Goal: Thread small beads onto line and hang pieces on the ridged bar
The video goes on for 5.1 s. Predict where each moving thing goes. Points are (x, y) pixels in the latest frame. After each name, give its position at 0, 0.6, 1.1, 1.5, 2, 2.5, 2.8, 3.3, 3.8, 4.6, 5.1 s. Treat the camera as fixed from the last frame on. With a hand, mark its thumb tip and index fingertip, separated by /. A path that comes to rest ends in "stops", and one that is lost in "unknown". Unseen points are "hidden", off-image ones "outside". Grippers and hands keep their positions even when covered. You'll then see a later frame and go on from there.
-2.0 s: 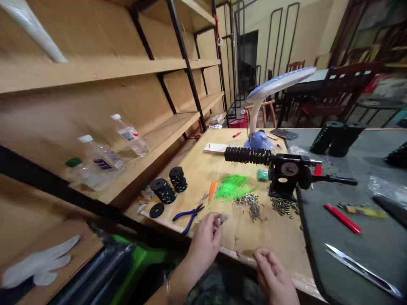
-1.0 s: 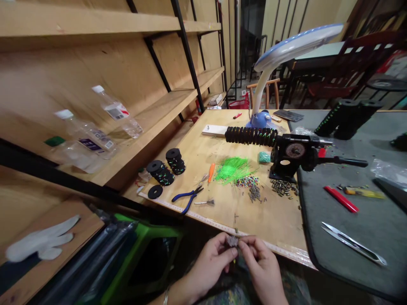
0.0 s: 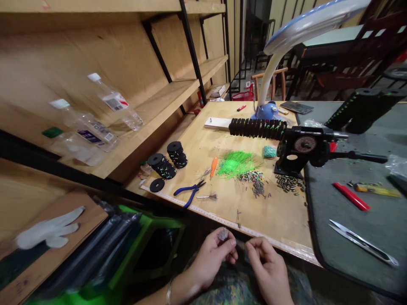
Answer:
left hand: (239, 239)/(233, 244) (237, 238)/(232, 244) (238, 239)/(233, 245) (238, 238)/(233, 245) (241, 241)/(235, 247) (244, 246)/(235, 250) (243, 245)/(235, 248) (240, 240)/(237, 246) (235, 236)/(231, 247) (238, 244)/(231, 252) (238, 241)/(232, 247)
right hand: (246, 244)/(247, 253) (243, 250)/(244, 259) (243, 248)/(243, 257) (243, 249)/(244, 258) (242, 245)/(239, 248) (241, 244)/(240, 252) (241, 242)/(241, 249) (243, 241)/(242, 246) (243, 245)/(241, 238) (235, 252)/(238, 265) (240, 243)/(243, 258)

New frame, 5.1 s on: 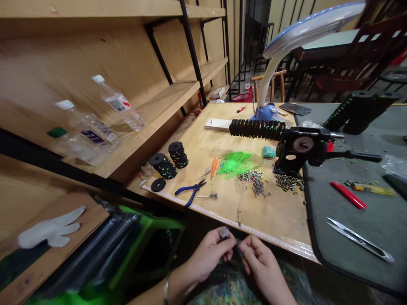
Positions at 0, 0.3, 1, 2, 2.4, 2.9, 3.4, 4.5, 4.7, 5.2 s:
grey bead bundle on wire threader: (224, 232) (226, 230) (226, 230) (233, 238) (234, 238) (225, 229) (224, 229) (227, 233) stops
right hand: (240, 241)/(243, 256) (238, 244)/(242, 258) (237, 245)/(239, 259) (240, 240)/(238, 248) (242, 238)/(242, 248) (241, 241)/(243, 255) (233, 245)/(240, 260) (238, 239)/(238, 249) (241, 238)/(240, 247) (245, 236)/(244, 247)

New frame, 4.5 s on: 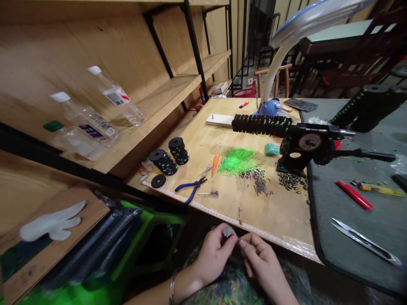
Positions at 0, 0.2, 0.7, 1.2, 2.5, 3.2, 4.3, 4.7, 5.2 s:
grey bead bundle on wire threader: (228, 231) (228, 233) (229, 234) (222, 237) (213, 228) (226, 181) (226, 185) stops
silver thread snips: (365, 241) (365, 241) (365, 241) (365, 241) (365, 241) (365, 241) (365, 241) (356, 234) (308, 257)
thin fishing line with small beads: (239, 240) (240, 239) (242, 241) (233, 243) (230, 236) hidden (271, 220) stops
left hand: (237, 235)/(234, 243) (238, 236)/(235, 245) (237, 241)/(237, 245) (232, 244)/(232, 247) (230, 238)/(226, 244) (221, 186)/(224, 186) (277, 219)/(268, 224) stops
right hand: (239, 238)/(239, 247) (242, 237)/(240, 245) (246, 235)/(245, 246) (234, 245)/(236, 255) (250, 240)/(243, 221) (264, 221)/(260, 227) (292, 230)/(287, 225) (364, 243)/(355, 236) (315, 253)/(300, 249)

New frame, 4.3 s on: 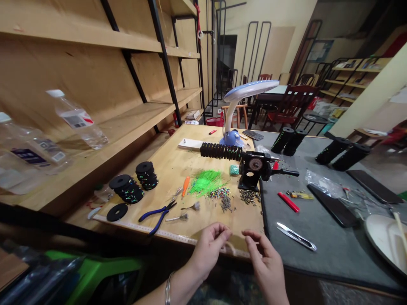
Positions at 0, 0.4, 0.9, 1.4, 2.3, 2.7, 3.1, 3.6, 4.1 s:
silver thread snips: (296, 236) (291, 232) (260, 259) (248, 256) (278, 228) (285, 235) stops
thin fishing line with small beads: (231, 232) (231, 232) (233, 232) (236, 237) (226, 224) (205, 229) (191, 236) (185, 244) (180, 241)
left hand: (235, 230)/(230, 237) (233, 227)/(229, 236) (235, 228)/(231, 236) (234, 235)/(235, 242) (227, 227)/(224, 233) (203, 223)/(207, 225) (177, 221)/(180, 224) (169, 263)/(179, 257) (168, 265)/(178, 248)
right hand: (248, 237)/(245, 235) (295, 238)/(292, 234) (263, 253)/(256, 255) (250, 245)/(238, 256) (272, 230)/(274, 222) (201, 234)/(201, 233) (195, 238)/(202, 250) (192, 238)/(193, 246) (185, 236)/(187, 243)

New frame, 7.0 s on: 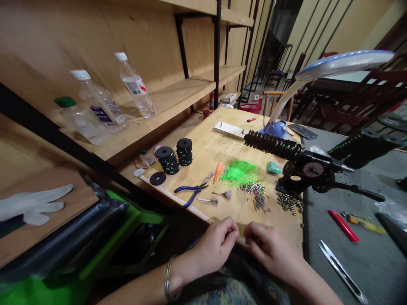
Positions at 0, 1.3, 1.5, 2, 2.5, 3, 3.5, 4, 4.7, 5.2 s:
thin fishing line with small beads: (242, 236) (240, 234) (241, 231) (244, 236) (237, 237) (234, 235) (232, 233) stops
left hand: (237, 232)/(237, 239) (235, 227)/(233, 235) (237, 229)/(235, 233) (245, 238)/(242, 239) (240, 242)/(233, 246) (236, 239)/(229, 244) (232, 237)/(227, 243) stops
right hand: (251, 238)/(248, 246) (248, 236)/(244, 238) (248, 233)/(245, 237) (249, 238)/(242, 232) (255, 234)/(244, 232) (250, 228)/(246, 238) (255, 226)/(243, 224) (245, 226)/(244, 235) (247, 229)/(238, 225) (245, 227)/(243, 237)

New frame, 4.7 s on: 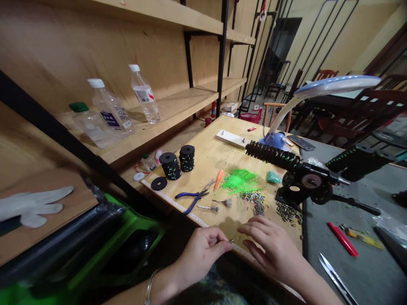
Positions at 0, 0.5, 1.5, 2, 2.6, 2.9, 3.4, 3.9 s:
right hand: (247, 239)/(238, 235) (246, 237)/(244, 247) (246, 237)/(243, 245) (242, 240)/(236, 242) (243, 240)/(237, 243) (244, 238)/(241, 246) (240, 243)/(234, 244) (238, 239)/(237, 247)

